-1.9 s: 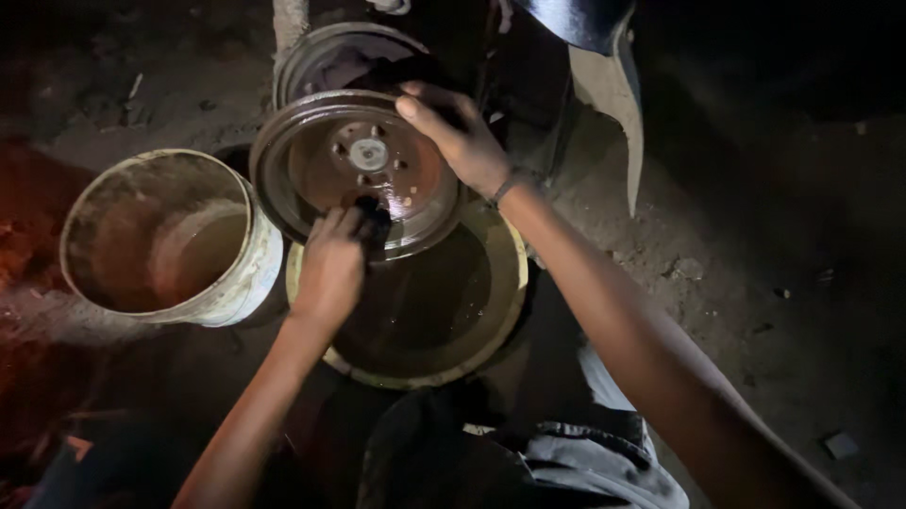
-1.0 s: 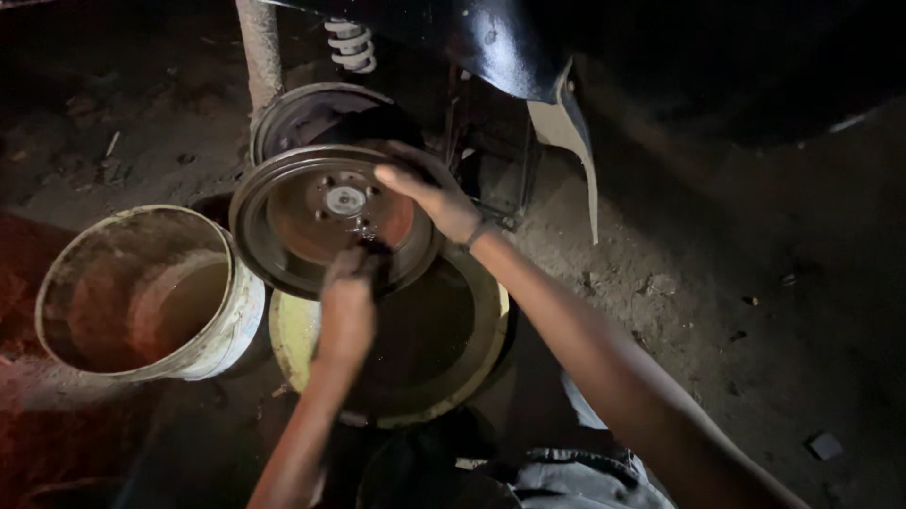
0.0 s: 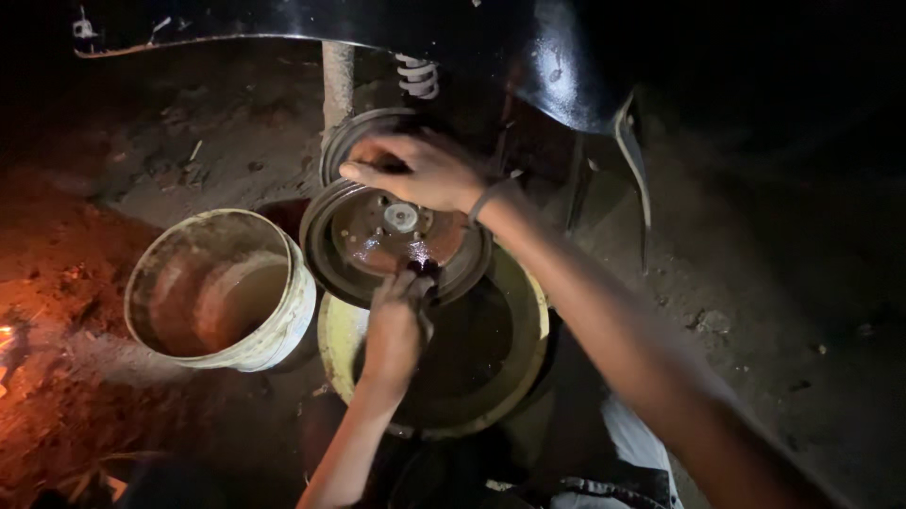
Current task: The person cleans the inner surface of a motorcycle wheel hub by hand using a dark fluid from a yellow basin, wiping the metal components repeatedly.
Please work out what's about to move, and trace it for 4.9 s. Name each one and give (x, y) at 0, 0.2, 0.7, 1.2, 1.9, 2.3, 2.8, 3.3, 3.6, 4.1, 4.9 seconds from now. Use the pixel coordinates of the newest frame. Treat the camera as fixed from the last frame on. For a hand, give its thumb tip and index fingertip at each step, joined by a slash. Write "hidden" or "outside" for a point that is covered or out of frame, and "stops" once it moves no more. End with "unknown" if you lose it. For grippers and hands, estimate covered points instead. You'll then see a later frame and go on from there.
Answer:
round metal brake drum: (396, 235) (388, 237) (397, 236) (389, 227) (398, 230) (387, 229) (389, 227) (377, 217) (388, 214) stops
left hand: (419, 313)/(428, 276) (419, 300)/(423, 272) (411, 304)/(423, 272) (421, 278)/(427, 259) (430, 288)/(434, 262) (424, 276)/(428, 254) (424, 279)/(431, 260) (425, 296)/(426, 265) (427, 295)/(430, 256) (429, 292)/(433, 258) (417, 302)/(423, 266)
right hand: (355, 171)/(385, 177) (369, 178)/(376, 181) (396, 169)/(405, 166) (413, 167)/(436, 157) (441, 164)/(437, 162) (437, 167)/(442, 161) (475, 179)/(483, 176) (493, 221)/(489, 216) (484, 240)/(479, 258) (454, 284)/(448, 281) (462, 171)/(457, 165)

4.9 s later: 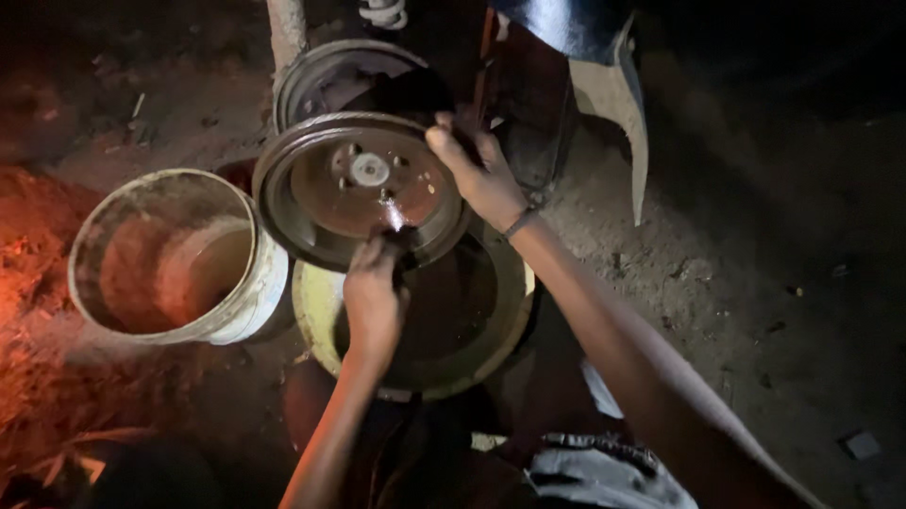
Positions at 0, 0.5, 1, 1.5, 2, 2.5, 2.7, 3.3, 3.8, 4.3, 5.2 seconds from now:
round metal brake drum: (362, 189) (355, 194) (357, 195) (351, 189) (352, 194) (355, 192) (359, 191) (353, 190) (357, 195) (354, 193) (382, 172)
small dark wet rag: (401, 243) (403, 235) (389, 257) (402, 238) (394, 252) (396, 247) (406, 247) (408, 244) (411, 240) (408, 246) (370, 242)
left hand: (399, 282)/(403, 244) (393, 260)/(404, 229) (389, 292)/(388, 258) (395, 274)/(395, 243) (392, 287)/(395, 248) (399, 271)/(401, 251) (407, 277)/(412, 238) (425, 284)/(413, 249) (409, 261)/(412, 240) (405, 254)/(408, 232) (376, 283)/(383, 232)
right hand: (439, 139)/(433, 132) (343, 158)/(349, 112) (426, 166)/(443, 145) (432, 211)/(442, 196) (417, 142)/(423, 127) (471, 173)/(472, 137) (397, 95)/(376, 99) (466, 194)/(462, 216) (328, 113)/(334, 109) (332, 111)/(363, 84) (478, 121)/(487, 120)

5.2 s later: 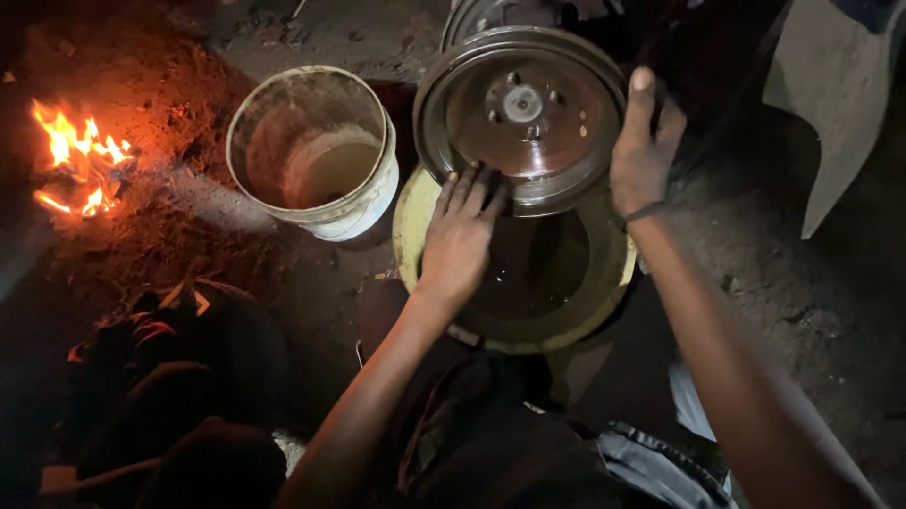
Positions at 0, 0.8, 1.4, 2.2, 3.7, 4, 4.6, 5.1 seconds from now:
round metal brake drum: (521, 120) (506, 117) (501, 117) (498, 122) (515, 103) (526, 102) (509, 103) (490, 102)
small dark wet rag: (493, 185) (497, 184) (506, 191) (494, 189) (531, 173) (534, 171) (515, 174) (511, 167)
left hand: (485, 227)/(508, 179) (504, 248)/(504, 189) (492, 232)/(512, 187) (496, 227)/(497, 191) (516, 221)/(524, 183) (519, 211)/(529, 182) (505, 202)/(513, 174) (488, 197)/(497, 175)
right hand: (646, 88)/(651, 92) (508, 55)/(522, 31) (496, 53)/(496, 47) (582, 77)/(574, 80) (614, 135)/(623, 125) (585, 176)/(581, 164) (588, 23)/(587, 27) (619, 120)/(615, 100)

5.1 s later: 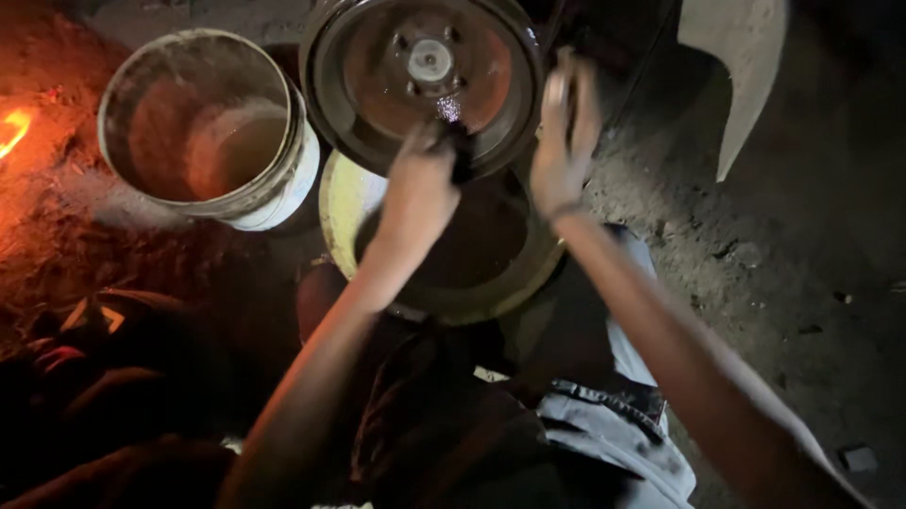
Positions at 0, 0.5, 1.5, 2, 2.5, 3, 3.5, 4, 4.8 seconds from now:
round metal brake drum: (422, 78) (435, 82) (440, 91) (428, 87) (436, 100) (445, 103) (443, 98) (431, 95) (443, 94)
small dark wet rag: (456, 146) (445, 155) (473, 156) (443, 164) (456, 153) (461, 175) (475, 163) (458, 160) (468, 160)
left hand: (436, 179)/(442, 155) (427, 197)/(439, 169) (452, 185)/(467, 156) (428, 204)/(440, 169) (440, 202)/(446, 170) (440, 202)/(451, 180) (455, 195)/(468, 169) (446, 205)/(455, 175) (465, 205)/(467, 167)
right hand: (557, 87)/(553, 66) (537, 111)/(564, 91) (548, 38)/(540, 75) (569, 88)/(553, 57) (531, 125)/(536, 103) (536, 83)/(541, 67) (506, 170)/(543, 153) (532, 135)/(546, 131) (514, 172)/(520, 168)

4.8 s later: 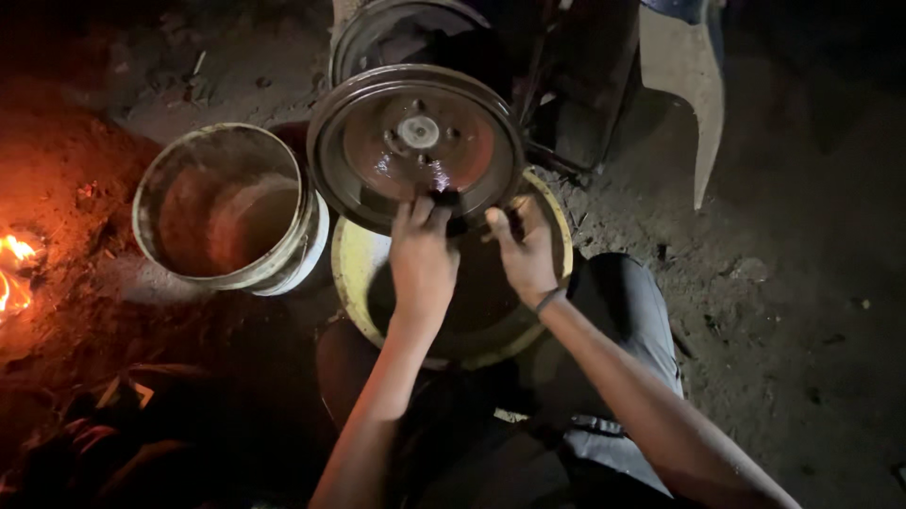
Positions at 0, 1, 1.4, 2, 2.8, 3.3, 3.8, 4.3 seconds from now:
round metal brake drum: (415, 150) (409, 162) (416, 180) (427, 172) (423, 158) (427, 161) (414, 156) (425, 166)
small dark wet rag: (444, 206) (380, 242) (414, 240) (428, 240) (436, 220) (404, 227) stops
left hand: (447, 248)/(445, 213) (384, 254)/(386, 216) (389, 258)/(398, 225) (434, 263)/(426, 233) (465, 284)/(453, 216) (416, 262)/(416, 219) (409, 251)/(413, 223) (407, 255)/(410, 228)
right hand: (489, 213)/(495, 207) (467, 28)/(444, 39) (421, 79)/(464, 126) (528, 114)/(522, 120) (435, 56)/(426, 54) (544, 163)/(539, 164) (494, 130)/(506, 112) (509, 131)/(519, 110)

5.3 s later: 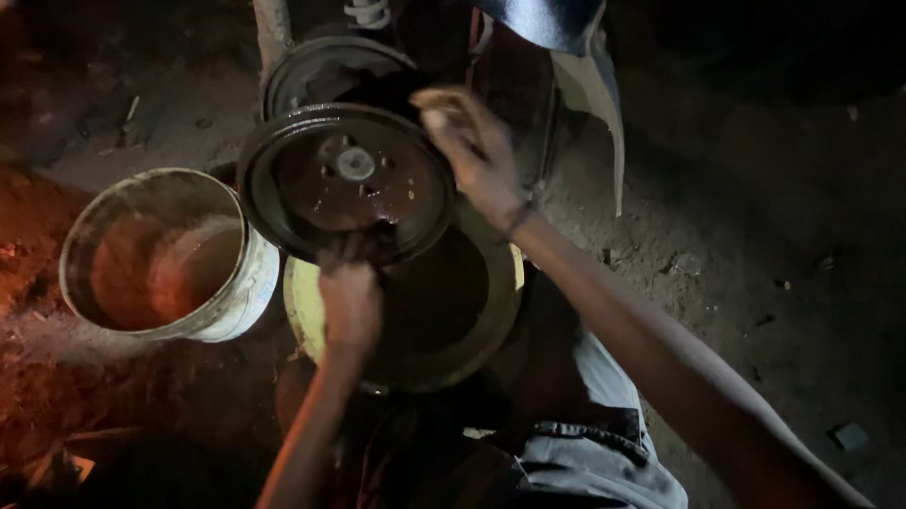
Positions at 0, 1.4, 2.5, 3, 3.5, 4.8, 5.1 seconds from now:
round metal brake drum: (347, 182) (363, 171) (357, 179) (346, 169) (356, 174) (352, 183) (332, 179)
small dark wet rag: (371, 240) (387, 233) (387, 238) (379, 231) (370, 232) (403, 238) (400, 225)
left hand: (367, 267)/(376, 232) (397, 271)/(383, 237) (396, 276)/(394, 234) (386, 264)/(379, 239) (371, 246)/(359, 214) (394, 271)/(403, 230) (397, 251)/(389, 234)
right hand: (432, 118)/(424, 100) (461, 192)/(466, 174) (414, 91)/(407, 68) (454, 179)/(460, 159) (413, 121)/(417, 104) (491, 197)/(482, 195) (414, 116)/(406, 112)

